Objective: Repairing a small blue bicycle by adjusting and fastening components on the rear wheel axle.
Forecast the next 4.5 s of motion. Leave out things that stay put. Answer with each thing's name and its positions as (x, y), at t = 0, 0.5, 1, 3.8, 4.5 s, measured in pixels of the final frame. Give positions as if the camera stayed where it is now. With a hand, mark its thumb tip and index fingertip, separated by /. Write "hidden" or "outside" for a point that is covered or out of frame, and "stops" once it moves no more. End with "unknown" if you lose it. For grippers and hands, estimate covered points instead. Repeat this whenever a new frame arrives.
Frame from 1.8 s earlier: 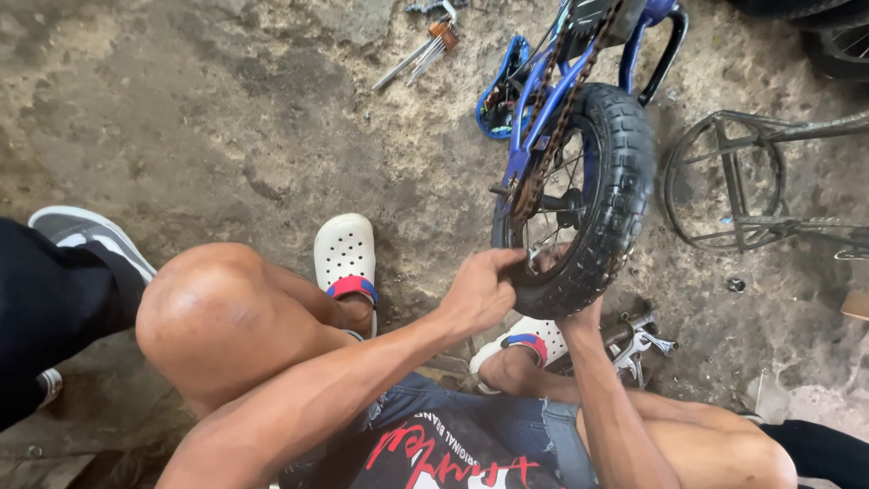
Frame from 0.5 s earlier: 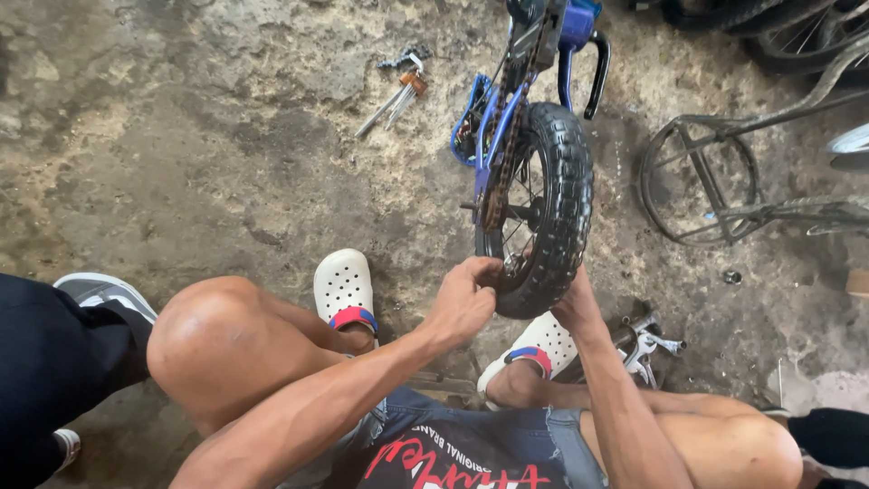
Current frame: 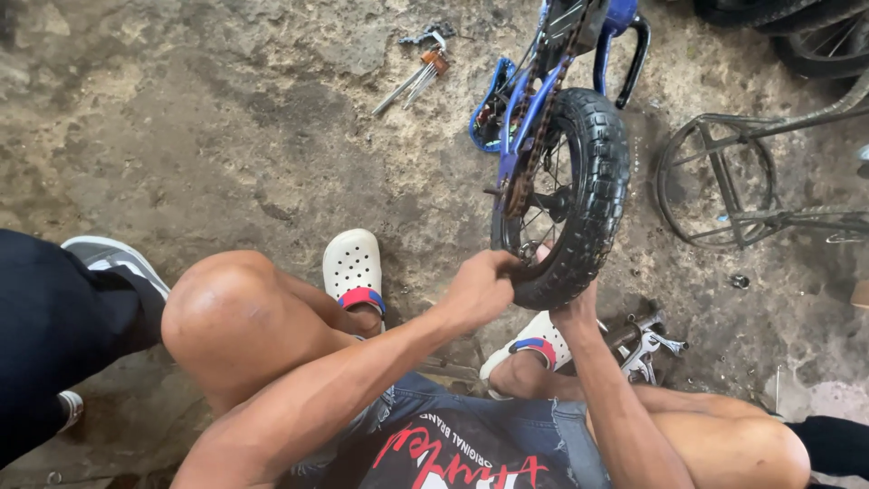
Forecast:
small blue bicycle: (559, 147) (559, 147) (558, 149) (542, 24) (540, 140)
left hand: (499, 282)/(516, 262) (496, 316)/(520, 275) (500, 321)/(531, 276) (474, 246)/(480, 232) (490, 309)/(478, 247)
right hand: (543, 254)/(548, 246) (543, 237)/(545, 230) (537, 241)/(544, 235) (502, 231)/(505, 230) (526, 238)/(528, 225)

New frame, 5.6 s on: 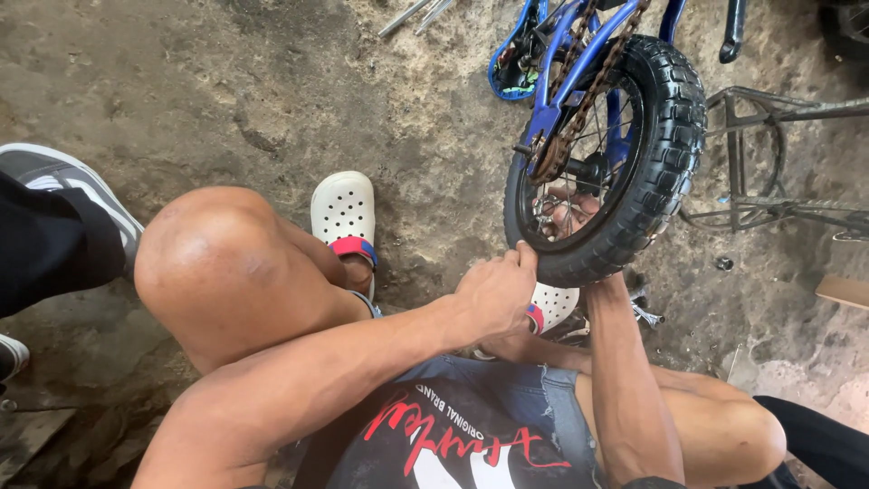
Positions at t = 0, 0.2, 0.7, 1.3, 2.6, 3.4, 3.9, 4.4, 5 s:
small blue bicycle: (597, 120) (598, 119) (601, 117) (600, 116) (600, 116) (597, 111) (601, 94) (594, 114) (601, 114)
left hand: (521, 319)/(520, 242) (520, 318)/(518, 241) (521, 317)/(519, 240) (521, 316)/(520, 240) (518, 292)/(519, 238) (546, 218)/(542, 204) (549, 212)/(548, 200) (543, 223)/(546, 212) (515, 244)/(521, 221)
right hand: (560, 207)/(556, 191) (549, 220)/(549, 194) (548, 218)/(556, 199) (555, 222)/(563, 198) (547, 225)/(552, 198) (572, 225)/(569, 209) (604, 217)/(584, 209) (585, 242)/(588, 227) (552, 210)/(558, 204)

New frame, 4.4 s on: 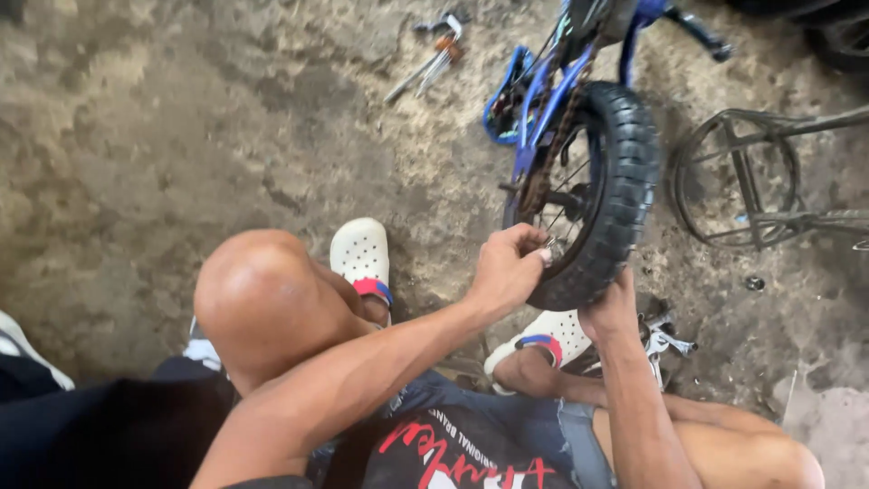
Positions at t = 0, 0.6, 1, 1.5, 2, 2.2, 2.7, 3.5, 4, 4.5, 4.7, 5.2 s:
small blue bicycle: (573, 147) (580, 146) (581, 146) (575, 143) (576, 141) (579, 138) (584, 128) (587, 129) (587, 136) (585, 137) (575, 139) (574, 140)
left hand: (538, 251)/(540, 240) (515, 273)/(519, 251) (508, 267)/(514, 248) (525, 248)/(529, 233) (525, 242)/(538, 230) (525, 243)/(537, 228) (534, 246)/(532, 227) (524, 267)/(531, 248) (532, 301)/(531, 247) (533, 307)/(530, 249) (548, 304)/(536, 253) (566, 307)/(547, 249)
right hand: (587, 264)/(588, 250) (551, 237)/(558, 232) (551, 241)/(559, 234) (548, 243)/(564, 236) (549, 243)/(563, 237) (550, 242)/(558, 222) (563, 240)/(559, 217) (567, 240)/(578, 223) (565, 239)/(567, 232) (560, 234)/(559, 238) (565, 235)/(561, 250) (562, 239)/(564, 251)

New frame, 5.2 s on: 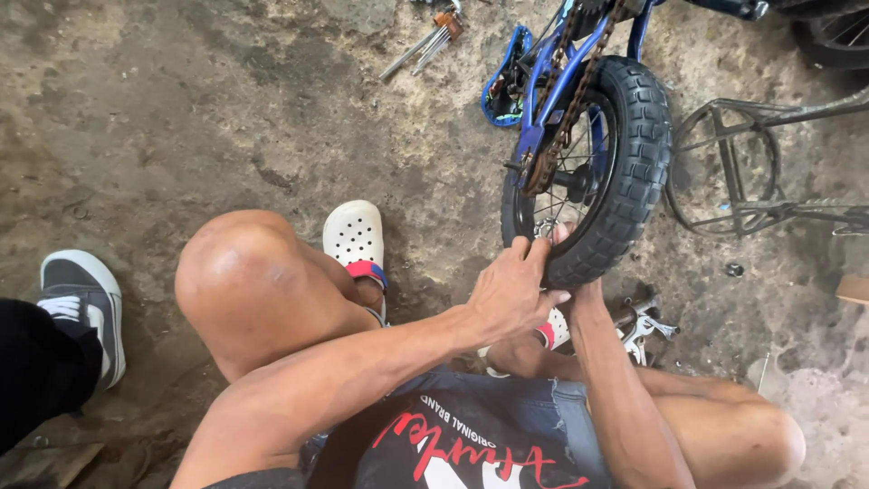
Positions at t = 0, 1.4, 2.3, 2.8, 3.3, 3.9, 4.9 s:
left hand: (565, 297)/(548, 239) (546, 300)/(519, 220) (541, 294)/(529, 239) (531, 306)/(527, 243) (534, 301)/(536, 246) stops
right hand: (560, 230)/(562, 243) (562, 225)/(556, 232) (566, 239)/(562, 239) (561, 216)/(554, 219) (556, 214)/(555, 219) (544, 224)/(558, 219) (549, 225)/(554, 219)

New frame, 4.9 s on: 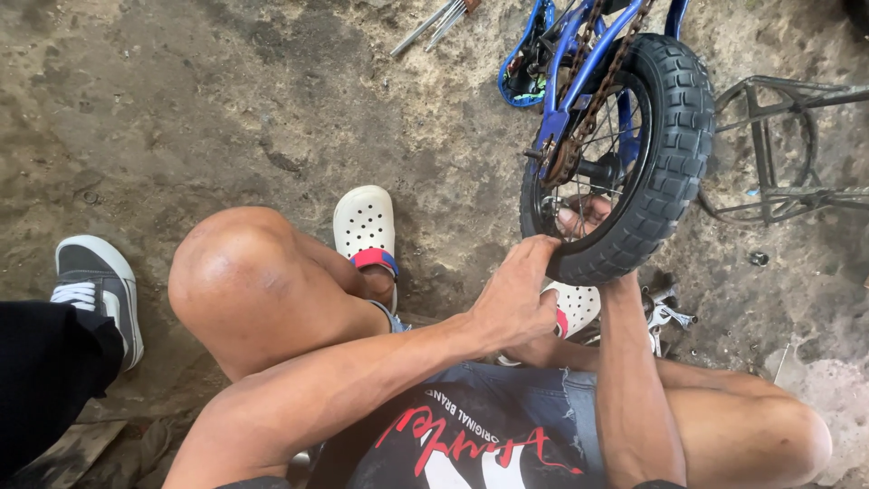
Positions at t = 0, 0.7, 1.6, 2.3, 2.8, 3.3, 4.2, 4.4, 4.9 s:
left hand: (548, 291)/(555, 241) (535, 232)/(547, 190) (534, 235)/(546, 198) (536, 237)/(547, 199) (538, 238)/(555, 203) (542, 239)/(556, 215) (532, 208)/(545, 181) (532, 200)/(556, 173) (537, 209)/(551, 184)
right hand: (564, 214)/(569, 207) (567, 217)/(572, 211) (578, 209)/(572, 200) (561, 217)/(567, 209) (567, 209)/(559, 212) (596, 210)/(587, 201) (578, 202)/(582, 195) (568, 204)/(578, 200) (568, 203)/(577, 188)

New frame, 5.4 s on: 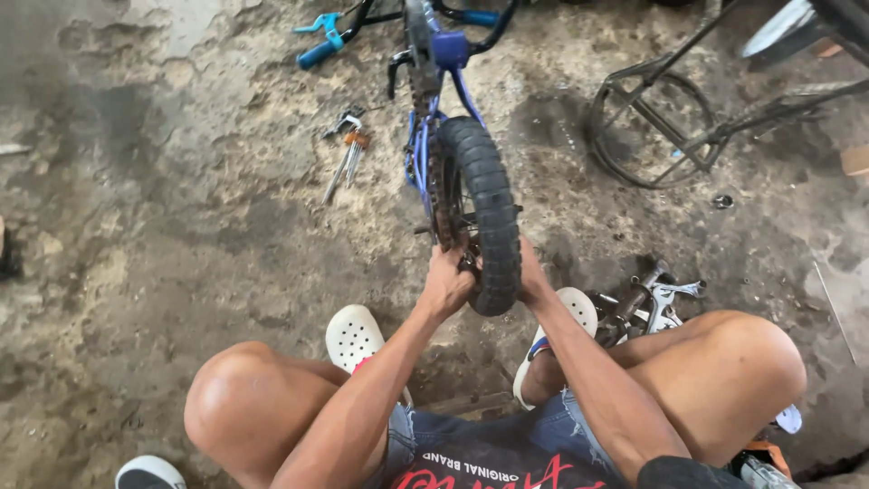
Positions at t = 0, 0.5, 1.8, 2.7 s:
small blue bicycle: (451, 129) (452, 129) (465, 157) (414, 64)
left hand: (475, 264)/(469, 236) (467, 289)/(465, 263) (452, 271)/(453, 246) (445, 255)/(441, 252)

